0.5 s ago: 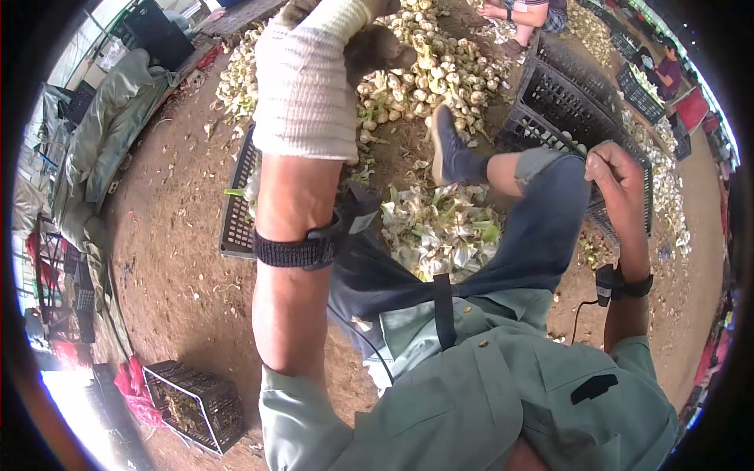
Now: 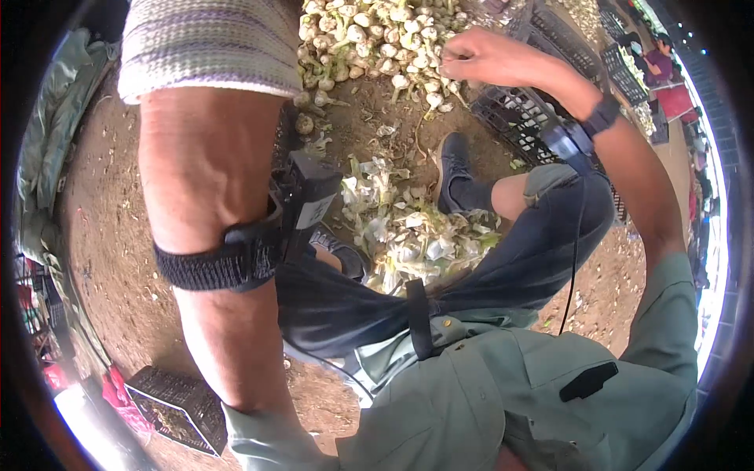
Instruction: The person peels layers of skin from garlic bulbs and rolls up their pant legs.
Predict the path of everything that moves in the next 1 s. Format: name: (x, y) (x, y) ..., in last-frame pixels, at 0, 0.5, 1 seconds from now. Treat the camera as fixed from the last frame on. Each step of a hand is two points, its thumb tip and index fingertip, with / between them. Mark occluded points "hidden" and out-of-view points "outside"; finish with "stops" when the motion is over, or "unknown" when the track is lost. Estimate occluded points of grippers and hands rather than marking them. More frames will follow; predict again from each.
right hand: (442, 68)/(463, 69) (351, 80)/(364, 78) (322, 93)/(317, 78)

